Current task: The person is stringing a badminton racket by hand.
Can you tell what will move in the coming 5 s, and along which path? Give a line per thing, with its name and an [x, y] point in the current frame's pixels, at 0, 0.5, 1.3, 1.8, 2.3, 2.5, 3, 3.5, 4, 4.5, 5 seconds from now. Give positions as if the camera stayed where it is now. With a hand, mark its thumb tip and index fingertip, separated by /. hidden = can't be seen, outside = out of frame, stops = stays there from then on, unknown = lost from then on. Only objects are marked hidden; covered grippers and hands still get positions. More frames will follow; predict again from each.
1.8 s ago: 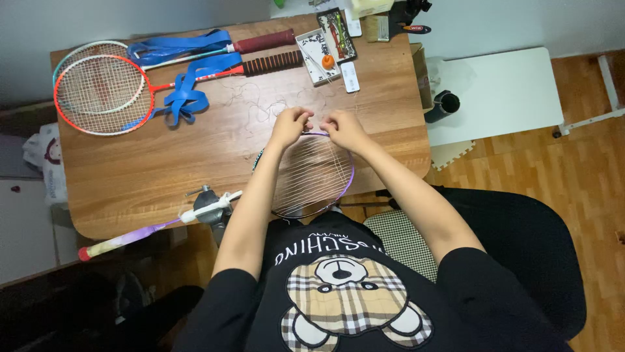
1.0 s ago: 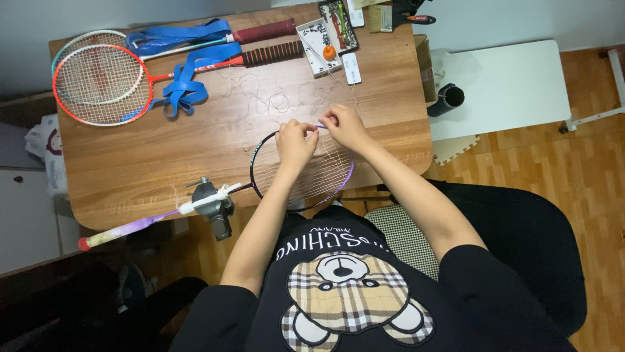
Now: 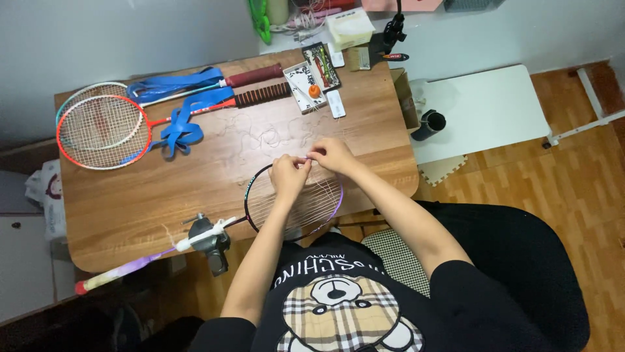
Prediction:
thin beige racket string: [288, 143] [292, 147] [309, 166] [299, 162] [301, 162] [301, 163] [299, 161] [297, 161] [299, 160] [297, 157] [303, 185]
left hand: [310, 161]/[305, 161] [308, 173]/[302, 172] [334, 231]/[342, 232] [329, 229]/[330, 219] [329, 227]/[331, 217] [330, 227]/[333, 217] [330, 223]/[333, 213] [331, 219]/[331, 209] [333, 220]/[326, 205] [335, 221]/[334, 208] [335, 223]/[337, 222]
right hand: [310, 154]/[312, 152] [315, 170]/[314, 165] [335, 199]/[332, 196] [332, 206]/[331, 203] [333, 208]/[334, 205] [334, 209]/[336, 205] [333, 210]/[334, 206] [331, 209]/[331, 205] [331, 207]/[332, 203] [334, 210]/[333, 208] [346, 226]/[335, 226]

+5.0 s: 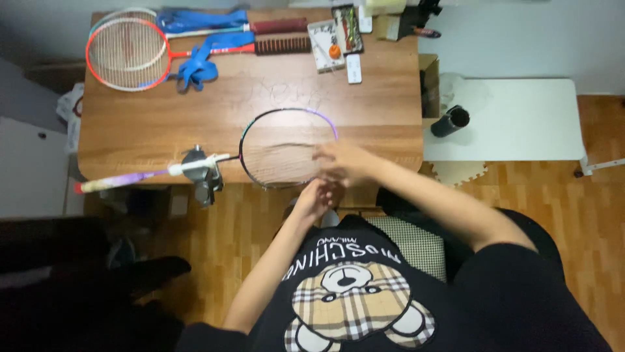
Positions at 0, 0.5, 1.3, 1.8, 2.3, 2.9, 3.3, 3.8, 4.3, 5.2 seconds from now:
thin beige racket string: [298, 132] [317, 151] [315, 156] [314, 158] [315, 158] [320, 176] [326, 185] [324, 191] [326, 198] [335, 196]
left hand: [324, 182]/[327, 181] [321, 185]/[327, 186] [316, 184]/[321, 184] [317, 187]/[319, 183] [317, 185]/[318, 181] [311, 175]/[320, 176] [311, 167]/[328, 168] [335, 229]/[333, 229] [323, 183]/[329, 191] [331, 234]/[334, 223]
right hand: [330, 178]/[317, 174] [344, 192]/[340, 188] [324, 187]/[318, 178] [315, 194]/[317, 189] [321, 194]/[318, 190] [332, 182]/[330, 192] [372, 230]/[373, 236] [325, 184]/[323, 193] [343, 233]/[341, 234] [359, 230]/[360, 234]

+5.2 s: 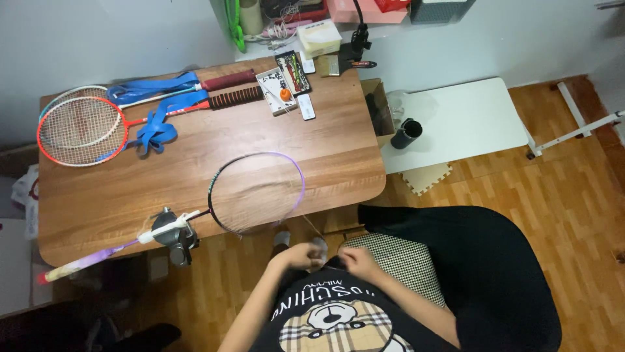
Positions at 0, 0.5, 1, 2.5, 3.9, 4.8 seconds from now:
thin beige racket string: [312, 227] [297, 238] [300, 222] [306, 245] [283, 227] [275, 240]
left hand: [317, 266]/[318, 254] [298, 271]/[303, 266] [295, 262]/[299, 261] [296, 264]/[298, 261] [260, 265]/[261, 266] [250, 271]/[256, 268]
right hand: [343, 256]/[345, 260] [323, 230]/[323, 231] [301, 214]/[304, 223] [319, 241]/[323, 245] [292, 211]/[288, 221] [297, 216]/[296, 226]

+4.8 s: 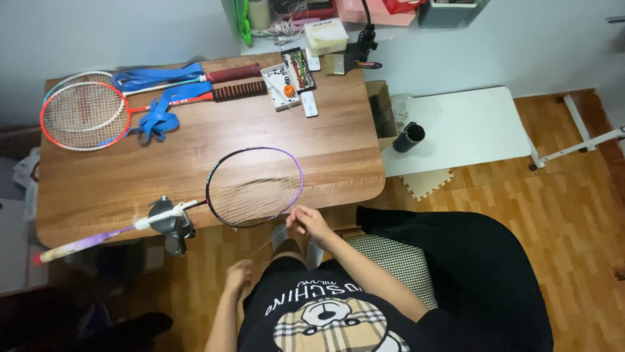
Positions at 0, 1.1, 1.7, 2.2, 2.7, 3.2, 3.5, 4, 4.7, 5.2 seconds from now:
thin beige racket string: [273, 235] [303, 225] [305, 222] [297, 212] [297, 216] [295, 212] [293, 211] [294, 203] [291, 204] [284, 205]
left hand: [247, 264]/[253, 261] [304, 240]/[307, 241] [310, 264]/[312, 258] [294, 205]/[299, 206] [298, 212]/[299, 206] [291, 204]/[298, 201] [290, 202]/[293, 200] [295, 199]/[300, 196] [294, 201]/[297, 198] [281, 212]/[282, 220]
right hand: [296, 212]/[294, 221] [335, 251]/[337, 256] [304, 207]/[305, 216] [301, 219]/[299, 223] [301, 220]/[299, 224] [301, 220]/[300, 213] [296, 216]/[295, 214] [297, 203]/[295, 204] [295, 203]/[294, 201] [292, 200]/[291, 200]

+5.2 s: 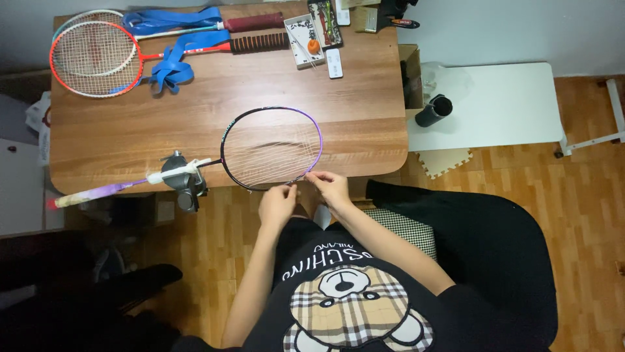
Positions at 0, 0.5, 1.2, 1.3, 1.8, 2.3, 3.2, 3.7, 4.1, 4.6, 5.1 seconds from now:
thin beige racket string: [300, 179] [304, 174] [289, 153] [283, 148] [279, 120] [284, 113] [288, 112] [292, 115] [294, 114] [270, 97] [188, 86]
left hand: [296, 186]/[297, 194] [302, 170]/[297, 174] [286, 149]/[282, 153] [279, 143]/[274, 147] [262, 111]/[264, 110] [276, 103]/[281, 102] [289, 104]/[289, 106] [296, 109]/[297, 112] [298, 111]/[298, 114] [259, 66]/[257, 58] [155, 73]/[162, 82]
right hand: [309, 175]/[308, 175] [308, 176]/[306, 176] [292, 160]/[290, 156] [286, 153]/[285, 152] [290, 128]/[293, 126] [288, 115]/[290, 113] [285, 115]/[287, 115] [287, 116]/[289, 116] [287, 114]/[291, 115] [276, 117]/[282, 118] [213, 98]/[198, 91]

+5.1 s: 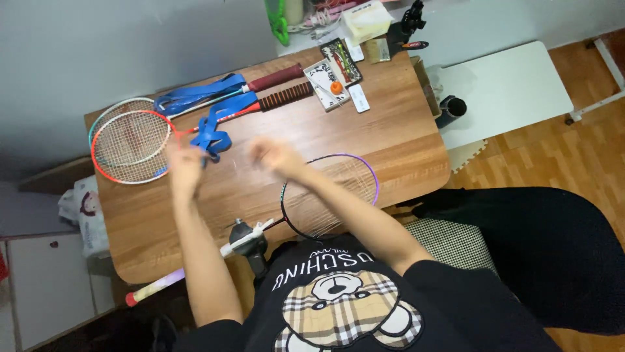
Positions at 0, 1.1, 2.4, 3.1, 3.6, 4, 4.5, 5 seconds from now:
thin beige racket string: [234, 154] [250, 214] [157, 202] [189, 193] [214, 183] stops
left hand: [197, 149]/[205, 155] [264, 194]/[282, 187] [213, 170]/[222, 173] [85, 161]/[94, 160] [304, 148]/[305, 145] [313, 142]/[313, 143] [317, 149]/[318, 147] [320, 144]/[322, 146]
right hand: [263, 161]/[250, 158] [254, 234]/[249, 231] [256, 226]/[241, 224] [338, 91]/[334, 102] unknown

